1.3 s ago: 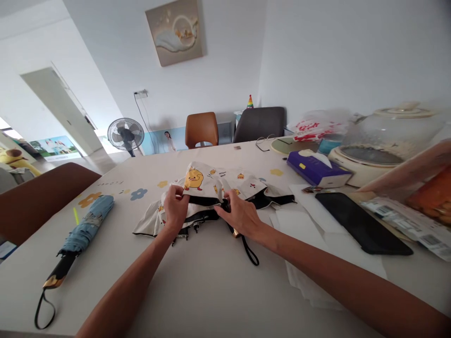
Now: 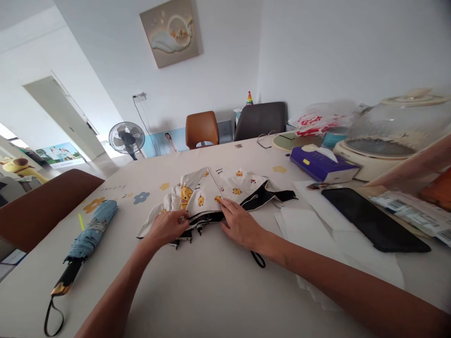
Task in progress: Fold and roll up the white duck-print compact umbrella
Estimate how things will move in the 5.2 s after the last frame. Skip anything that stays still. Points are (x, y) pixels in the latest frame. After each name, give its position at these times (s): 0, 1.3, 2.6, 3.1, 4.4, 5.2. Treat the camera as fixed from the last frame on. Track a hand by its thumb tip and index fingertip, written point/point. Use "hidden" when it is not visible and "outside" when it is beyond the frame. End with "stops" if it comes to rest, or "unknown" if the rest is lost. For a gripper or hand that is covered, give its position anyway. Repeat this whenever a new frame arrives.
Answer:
left hand: (184, 218)/(186, 218) (217, 199)/(223, 190) (230, 208)/(221, 198) (222, 200)/(221, 204) (218, 194)/(215, 181) (195, 168)/(204, 163)
right hand: (223, 221)/(217, 208) (222, 228)/(215, 212) (243, 173)/(256, 185) (236, 195)/(237, 193) (229, 219)/(219, 204) (230, 221)/(220, 205)

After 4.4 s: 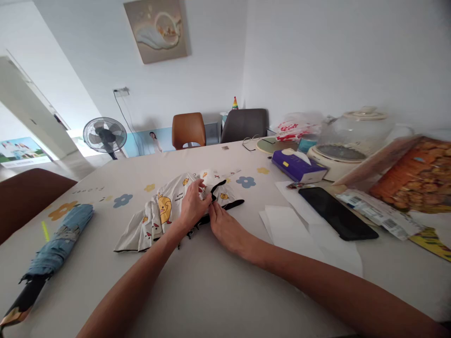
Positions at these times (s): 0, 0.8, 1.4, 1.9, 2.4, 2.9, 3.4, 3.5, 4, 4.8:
white duck-print compact umbrella: (190, 201) (194, 203) (188, 206) (187, 208) (187, 208) (183, 212) (180, 214) (181, 207) (188, 190) (190, 201)
left hand: (208, 194)/(204, 181) (184, 167)/(193, 162) (160, 213)/(163, 206) (179, 206)/(181, 187) (191, 204)/(211, 202) (190, 206)/(207, 205) (186, 206)/(200, 194) (179, 209)/(182, 193) (200, 230)/(202, 217) (186, 209)/(196, 201)
right hand: (218, 218)/(208, 204) (219, 220)/(209, 205) (217, 222)/(206, 205) (219, 221)/(207, 206) (214, 219)/(208, 209) (207, 219)/(208, 217) (206, 214)/(207, 209) (209, 206)/(207, 198) (210, 183)/(207, 177) (195, 221)/(193, 219)

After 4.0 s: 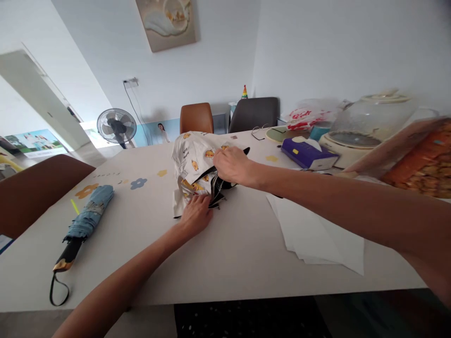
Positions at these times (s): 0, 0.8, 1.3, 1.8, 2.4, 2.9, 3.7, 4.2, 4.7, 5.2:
white duck-print compact umbrella: (201, 172) (202, 183) (200, 185) (204, 187) (198, 187) (209, 183) (224, 181) (233, 190) (226, 191) (222, 186)
left hand: (211, 208)/(213, 198) (199, 188)/(208, 182) (201, 192)/(200, 184) (191, 191)/(194, 180) (198, 209)/(188, 216) (191, 193)/(192, 185) (201, 188)/(204, 174) (208, 192)/(208, 172) stops
right hand: (223, 165)/(219, 160) (207, 200)/(204, 199) (204, 207)/(209, 195) (187, 213)/(197, 202) (197, 223)/(198, 209) (224, 164)/(220, 168) (221, 154)/(227, 156) (228, 156)/(229, 159) (208, 172)/(208, 173) (216, 190)/(216, 195)

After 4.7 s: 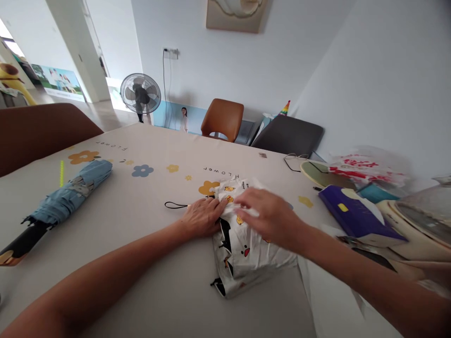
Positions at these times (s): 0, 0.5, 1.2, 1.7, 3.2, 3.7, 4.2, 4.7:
white duck-print compact umbrella: (250, 237) (248, 229) (249, 227) (245, 231) stops
left hand: (221, 220)/(229, 202) (221, 221)/(229, 199) (216, 218)/(228, 202) (214, 217)/(223, 213) (213, 212)/(228, 205) (216, 225)/(220, 210) (216, 213)/(213, 209) (215, 212)/(220, 206)
right hand: (239, 207)/(236, 205) (245, 243)/(240, 246) (231, 240)/(232, 244) (226, 213)/(223, 216) (236, 239)/(240, 244) (234, 214)/(234, 221) (230, 212)/(229, 217) (231, 211)/(233, 213)

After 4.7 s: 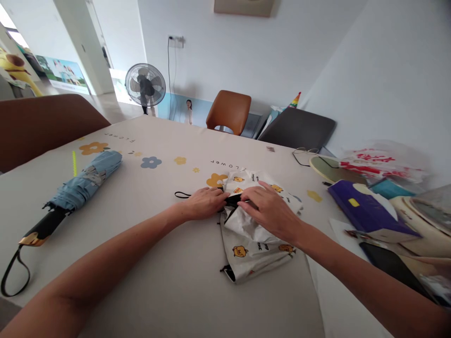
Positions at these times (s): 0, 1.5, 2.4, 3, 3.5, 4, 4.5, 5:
right hand: (241, 202)/(243, 204) (293, 167)/(292, 172) (305, 165)/(304, 172) (271, 174)/(274, 176) (248, 181)/(248, 184) (260, 200)/(272, 209) (258, 216)/(260, 214) (260, 213)/(261, 215)

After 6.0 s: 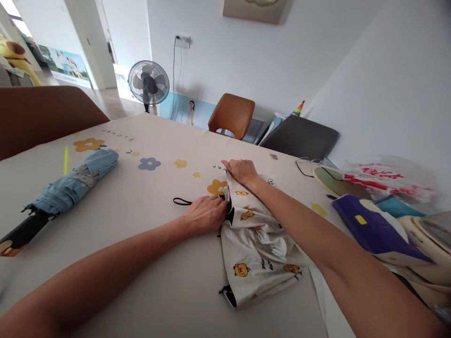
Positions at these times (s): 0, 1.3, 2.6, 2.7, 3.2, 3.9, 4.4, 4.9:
white duck-print compact umbrella: (259, 235) (260, 236) (261, 235) (260, 233) (259, 235) (267, 240) (268, 241) (266, 237)
left hand: (226, 211)/(225, 211) (227, 212)/(223, 213) (234, 218)/(231, 209) (234, 218)/(230, 208) stops
right hand: (223, 166)/(231, 170) (239, 220)/(237, 214) (268, 185)/(270, 187) (271, 178)/(273, 182) (279, 176)/(285, 179) (327, 264)/(323, 275) (345, 299)/(342, 284) (321, 266)/(304, 251)

